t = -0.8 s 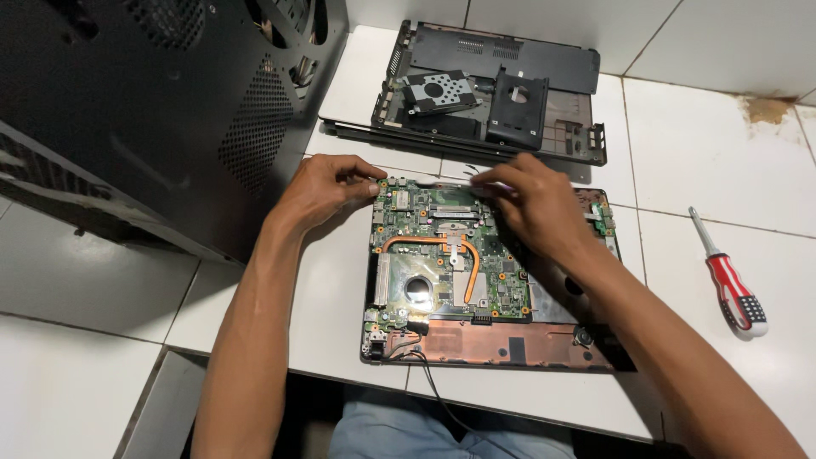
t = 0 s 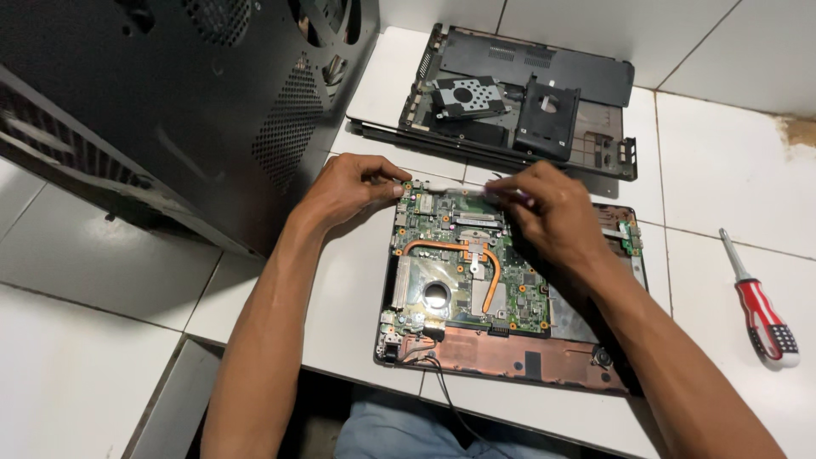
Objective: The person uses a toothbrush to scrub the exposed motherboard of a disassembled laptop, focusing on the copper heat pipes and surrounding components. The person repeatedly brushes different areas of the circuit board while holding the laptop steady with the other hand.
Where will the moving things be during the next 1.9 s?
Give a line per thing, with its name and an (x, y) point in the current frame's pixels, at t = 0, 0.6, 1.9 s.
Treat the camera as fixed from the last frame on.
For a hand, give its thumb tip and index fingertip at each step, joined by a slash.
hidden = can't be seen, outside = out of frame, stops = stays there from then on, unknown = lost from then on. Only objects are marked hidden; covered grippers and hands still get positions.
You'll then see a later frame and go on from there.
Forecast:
white and purple toothbrush: (477, 190) (485, 202) (459, 239)
right hand: (511, 205)/(497, 191) (509, 210)/(499, 201) (465, 296)/(465, 251)

